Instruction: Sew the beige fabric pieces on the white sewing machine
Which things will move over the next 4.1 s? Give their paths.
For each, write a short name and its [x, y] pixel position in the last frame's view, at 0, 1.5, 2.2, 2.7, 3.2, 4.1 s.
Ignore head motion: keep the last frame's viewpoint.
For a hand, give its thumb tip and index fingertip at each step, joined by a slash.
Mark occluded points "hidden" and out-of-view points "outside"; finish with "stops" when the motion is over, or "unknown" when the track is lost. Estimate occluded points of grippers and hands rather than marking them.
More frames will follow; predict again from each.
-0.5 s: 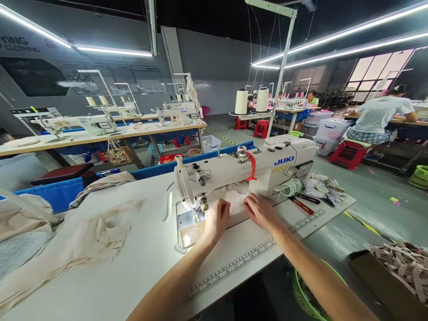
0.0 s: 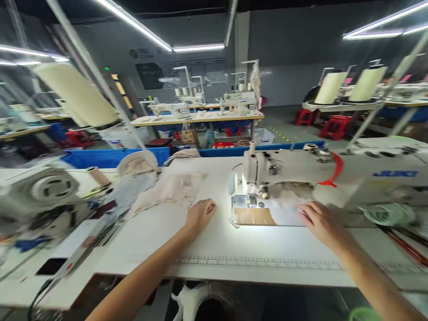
beige fabric piece: hidden [215, 230] [218, 230] [218, 228] [219, 228] [224, 236]
left hand: [213, 208]/[214, 210] [245, 207]/[238, 212] [241, 209]/[237, 214] unknown
right hand: [299, 211]/[296, 209] [243, 221]/[248, 220] [243, 221]/[246, 221] [252, 217]/[252, 220] [250, 220]/[247, 218] [259, 207]/[257, 211]

